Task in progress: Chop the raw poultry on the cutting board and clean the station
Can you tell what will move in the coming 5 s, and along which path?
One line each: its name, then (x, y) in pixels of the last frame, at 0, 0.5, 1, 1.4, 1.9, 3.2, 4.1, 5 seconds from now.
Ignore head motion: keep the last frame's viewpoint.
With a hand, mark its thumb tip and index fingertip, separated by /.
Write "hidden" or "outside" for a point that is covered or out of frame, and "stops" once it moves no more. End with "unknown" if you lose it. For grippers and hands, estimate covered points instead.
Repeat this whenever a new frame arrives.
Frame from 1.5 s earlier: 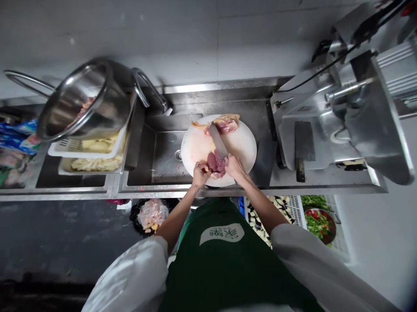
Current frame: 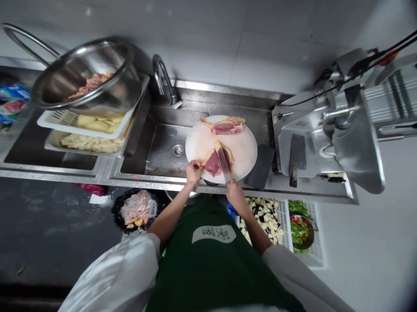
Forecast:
steel cleaver: (223, 164) (231, 156) (222, 164) (227, 155) (224, 155) hidden (210, 148) (221, 154)
raw poultry breast piece: (216, 161) (217, 159) (226, 153) stops
small strip of raw poultry: hidden hidden (194, 159) (209, 160) (207, 160) (205, 162) (207, 160) (208, 158)
left hand: (201, 166)/(199, 165) (212, 173)/(211, 170) (188, 161)/(188, 164) (199, 155)/(198, 156) (198, 161)/(197, 160) (211, 167)/(208, 161) (212, 166)/(212, 164) (197, 158)/(196, 159)
right hand: (229, 185)/(228, 180) (236, 175)/(236, 175) (230, 182)/(229, 180) (234, 172)/(234, 172) (231, 172)/(231, 171) unknown

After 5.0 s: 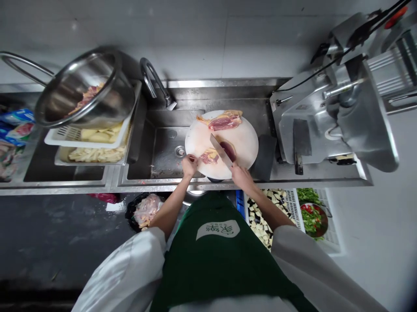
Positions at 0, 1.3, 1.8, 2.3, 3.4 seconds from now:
steel cleaver: (221, 152) (204, 146) (210, 124) (201, 144) (210, 162)
small strip of raw poultry: (208, 157) (208, 159) (208, 157) (208, 163) (189, 142)
left hand: (198, 158)/(197, 159) (209, 163)/(211, 161) (189, 162)/(191, 162) (202, 165)/(205, 164) (192, 134)/(189, 140)
right hand: (231, 168)/(232, 167) (218, 164)/(219, 162) (222, 159)/(224, 155) (214, 158)/(215, 158) (222, 176)/(223, 176)

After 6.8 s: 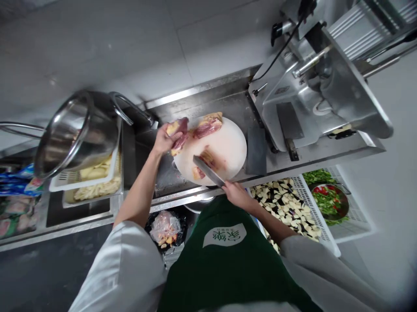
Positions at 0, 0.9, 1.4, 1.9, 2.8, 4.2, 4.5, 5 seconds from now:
steel cleaver: (208, 171) (203, 153) (202, 158) (191, 162) hidden (215, 159) (214, 160) (191, 164)
raw poultry breast piece: (178, 133) (200, 167) (199, 170) (200, 168) (201, 166) (198, 169) (194, 174) (195, 176)
left hand: (183, 135)/(176, 130) (194, 175)/(189, 174) (192, 179)/(188, 182) (191, 179)/(188, 181) (197, 175)/(197, 169) (201, 173)/(199, 170) (194, 172)/(189, 169) (196, 177)/(197, 175)
right hand: (224, 188)/(224, 188) (218, 169)/(219, 167) (215, 169)/(216, 168) (205, 172)/(207, 169) unknown

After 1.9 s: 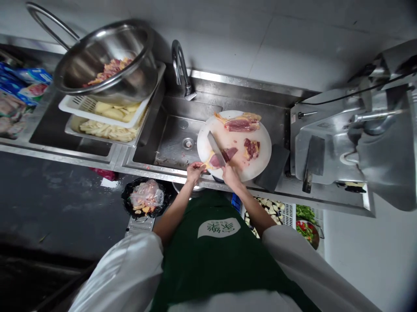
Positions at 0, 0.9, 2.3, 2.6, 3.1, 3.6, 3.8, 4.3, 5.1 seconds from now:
steel cleaver: (216, 149) hidden (237, 156) (237, 157) (213, 150) (239, 154) (255, 145) (249, 159) (234, 161)
raw poultry breast piece: (220, 159) (221, 157) (217, 158) (211, 161) (211, 163) (207, 163) stops
poultry skin scrap: hidden hidden hidden hidden hidden (226, 165) (229, 162) (223, 137) (121, 205)
left hand: (207, 164)/(202, 165) (213, 163)/(215, 158) (218, 163)/(218, 160) (212, 159)/(208, 155) (212, 164)/(213, 164) (211, 162)/(210, 162) (223, 169)/(226, 165) (230, 132)/(227, 132) (122, 198)/(117, 198)

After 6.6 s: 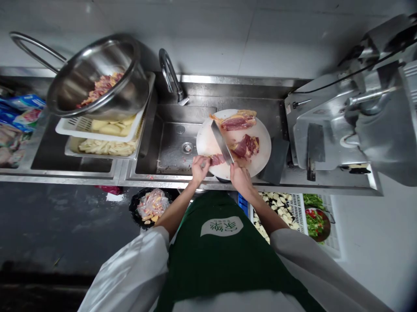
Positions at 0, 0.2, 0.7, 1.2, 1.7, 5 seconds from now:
steel cleaver: (222, 143) (212, 140) (210, 135) (256, 133) (272, 153) (220, 168)
raw poultry breast piece: (216, 159) (211, 160) (211, 160) (225, 149) (227, 159) hidden
left hand: (207, 159)/(209, 162) (205, 160)/(207, 162) (200, 162)/(202, 163) (231, 152)/(230, 149) (244, 150)/(237, 145) (250, 147)/(249, 141)
right hand: (231, 166)/(232, 167) (222, 167)/(224, 165) (219, 164)/(221, 163) (255, 160)/(252, 162) (269, 175)/(265, 178) (239, 187)/(235, 183)

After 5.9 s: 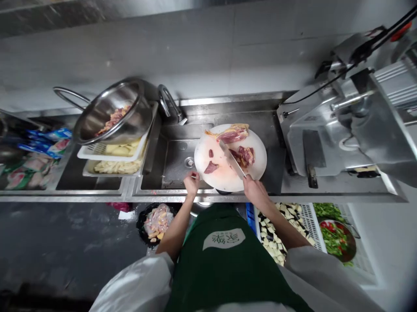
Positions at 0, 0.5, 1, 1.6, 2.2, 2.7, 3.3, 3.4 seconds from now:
steel cleaver: (232, 159) (233, 175) (236, 175) (222, 174) (209, 163) (223, 160) (222, 175) (222, 177)
raw poultry breast piece: (211, 167) (211, 167) (212, 169) (213, 172) (213, 172) (213, 172) (215, 175) (213, 177)
left hand: (198, 175)/(198, 176) (183, 185)/(184, 184) unknown
right hand: (243, 180)/(245, 182) (245, 192)/(247, 194) (247, 193)/(248, 196) (235, 189)/(237, 190) (224, 185)/(227, 187) (236, 181)/(238, 182) unknown

